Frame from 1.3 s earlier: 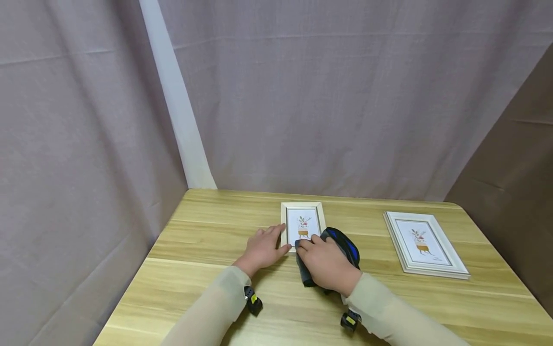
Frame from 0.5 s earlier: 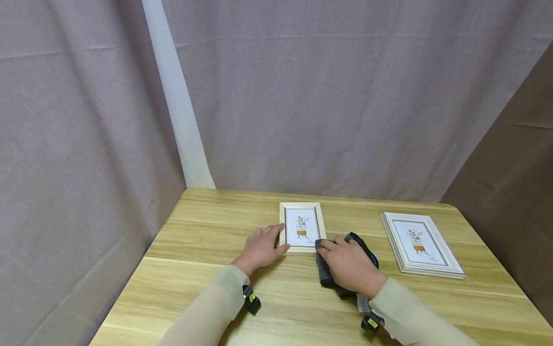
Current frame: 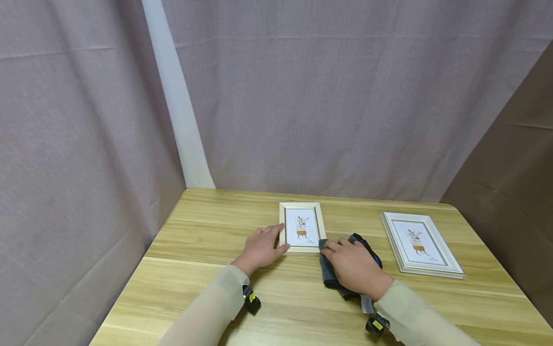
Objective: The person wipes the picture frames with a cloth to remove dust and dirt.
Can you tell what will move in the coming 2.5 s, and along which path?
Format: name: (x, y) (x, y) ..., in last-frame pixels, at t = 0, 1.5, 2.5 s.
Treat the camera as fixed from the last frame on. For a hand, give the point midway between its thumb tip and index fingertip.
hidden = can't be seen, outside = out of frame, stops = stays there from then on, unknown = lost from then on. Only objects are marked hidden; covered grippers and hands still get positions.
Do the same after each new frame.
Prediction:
grey and blue cleaning cloth: (350, 266) (339, 241) (339, 226)
right hand: (334, 254) (330, 229) (328, 217)

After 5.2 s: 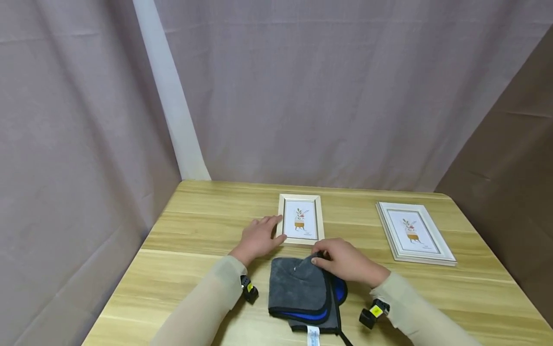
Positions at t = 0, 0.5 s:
right hand: (320, 259) (335, 239)

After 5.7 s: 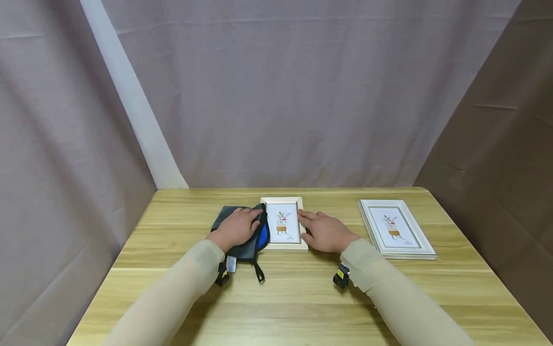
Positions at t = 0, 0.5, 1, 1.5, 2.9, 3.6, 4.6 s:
grey and blue cleaning cloth: (241, 234) (243, 224) (244, 223) (242, 232) (240, 264) (239, 271) (263, 270)
left hand: (271, 216) (271, 209) (272, 208) (272, 215) (271, 244) (271, 251) (297, 251)

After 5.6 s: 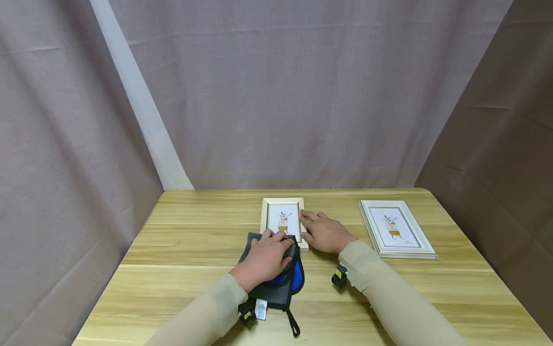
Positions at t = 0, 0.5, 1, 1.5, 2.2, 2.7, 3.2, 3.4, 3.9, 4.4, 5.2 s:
cream wooden picture frame: (283, 223) (283, 223) (283, 223) (283, 223) (283, 223) (283, 223) (283, 223) (284, 223) (282, 223) (255, 224) (211, 230)
grey and blue cleaning cloth: (273, 270) (269, 272) (269, 273) (274, 285) (281, 299) stops
left hand: (303, 249) (294, 253) (291, 272) (299, 287) (306, 287) (279, 252) (276, 232) (281, 235) (278, 238) (249, 238) (204, 244)
right hand: (308, 224) (309, 223) (308, 223) (308, 224) (309, 223) (315, 230) (302, 277) (297, 283) (292, 292) stops

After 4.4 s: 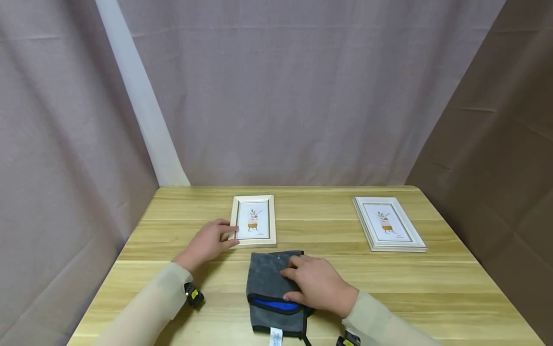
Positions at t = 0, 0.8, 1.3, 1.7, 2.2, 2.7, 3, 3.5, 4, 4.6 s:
cream wooden picture frame: (253, 220) (210, 227) stops
white ridged picture frame: (387, 223) (387, 223) (387, 223) (387, 223) (387, 223) (385, 222) (374, 222) (317, 220) (291, 221) (291, 221)
left hand: (248, 233) (203, 240) (260, 253) (286, 270) stops
right hand: (292, 285) (291, 285) (291, 283) (309, 256) (391, 220) (414, 227) (401, 229) (343, 227) (317, 229) (303, 235)

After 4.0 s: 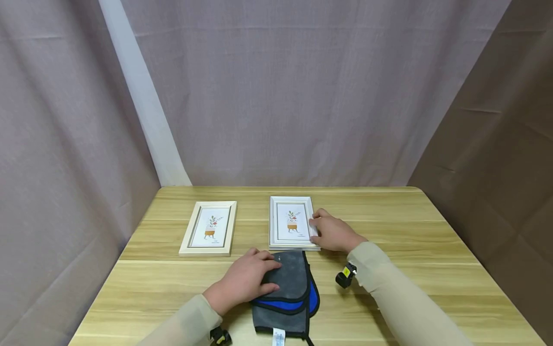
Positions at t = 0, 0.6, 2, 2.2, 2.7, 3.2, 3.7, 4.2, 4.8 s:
grey and blue cleaning cloth: (284, 292) (284, 292) (284, 292) (284, 292) (281, 292) (325, 265) (336, 267) (334, 265) (328, 257)
left hand: (289, 275) (290, 275) (287, 229) stops
right hand: (318, 230) (305, 237) (283, 279) (294, 268) (304, 265) (344, 240) (335, 244) (322, 245) (320, 238)

